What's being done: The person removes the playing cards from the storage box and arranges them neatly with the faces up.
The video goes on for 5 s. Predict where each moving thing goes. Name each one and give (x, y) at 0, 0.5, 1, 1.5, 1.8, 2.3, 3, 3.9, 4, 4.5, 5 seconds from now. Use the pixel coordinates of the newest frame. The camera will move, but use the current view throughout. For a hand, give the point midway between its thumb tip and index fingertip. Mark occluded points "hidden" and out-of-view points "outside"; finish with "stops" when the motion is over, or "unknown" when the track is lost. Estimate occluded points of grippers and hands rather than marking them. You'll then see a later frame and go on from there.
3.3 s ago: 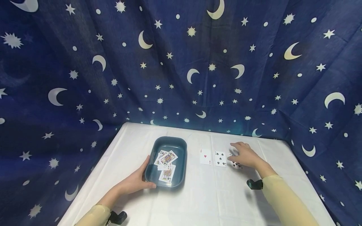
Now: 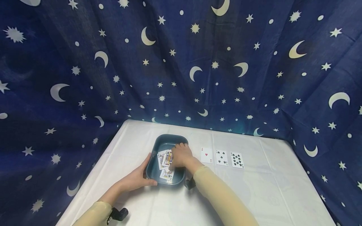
king of spades playing card: (169, 158) (168, 157) (174, 149) (198, 144) (213, 145) (228, 147) (247, 156) (252, 160) stops
right hand: (172, 161) (171, 160) (176, 151) (200, 144) (216, 146) (231, 149) (250, 159) (256, 163) stops

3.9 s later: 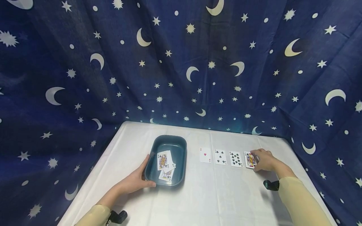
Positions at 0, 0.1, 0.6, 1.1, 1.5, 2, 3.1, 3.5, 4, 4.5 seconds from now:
right hand: (255, 162) (255, 162) (256, 163) (255, 163) (255, 163) (255, 163) (246, 143) (217, 140) (176, 153) (166, 161)

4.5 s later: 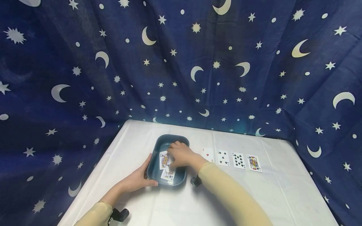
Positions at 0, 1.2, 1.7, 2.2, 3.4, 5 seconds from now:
queen of spades playing card: (166, 160) (165, 160) (166, 161) (167, 156) (222, 150) (270, 165)
right hand: (169, 160) (168, 163) (169, 163) (170, 156) (225, 151) (275, 168)

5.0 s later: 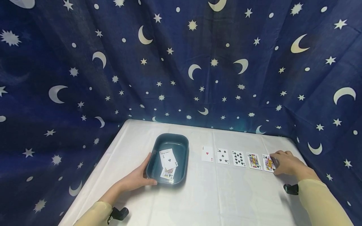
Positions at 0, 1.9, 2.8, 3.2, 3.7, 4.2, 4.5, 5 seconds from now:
right hand: (275, 166) (274, 162) (223, 147) (190, 149) (174, 158) (172, 160) stops

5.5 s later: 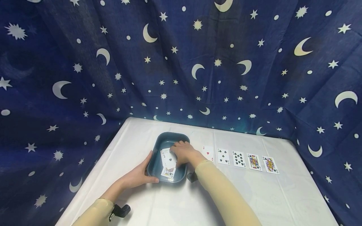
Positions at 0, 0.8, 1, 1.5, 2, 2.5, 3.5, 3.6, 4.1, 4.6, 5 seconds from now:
ace of clubs playing card: (170, 159) (171, 159) (171, 158) (177, 147) (202, 144) (208, 165) (207, 174) stops
right hand: (174, 160) (174, 161) (174, 160) (180, 148) (205, 145) (212, 167) (211, 176) (212, 176) (212, 176) (211, 176) (211, 172)

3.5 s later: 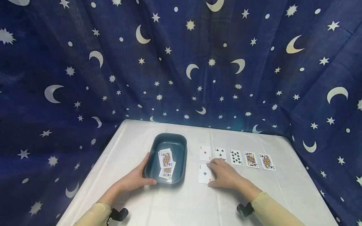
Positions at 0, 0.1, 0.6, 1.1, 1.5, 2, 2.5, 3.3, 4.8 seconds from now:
right hand: (209, 176) (209, 176) (209, 176) (209, 176) (209, 171) (197, 154) (174, 152) (168, 159) (169, 162)

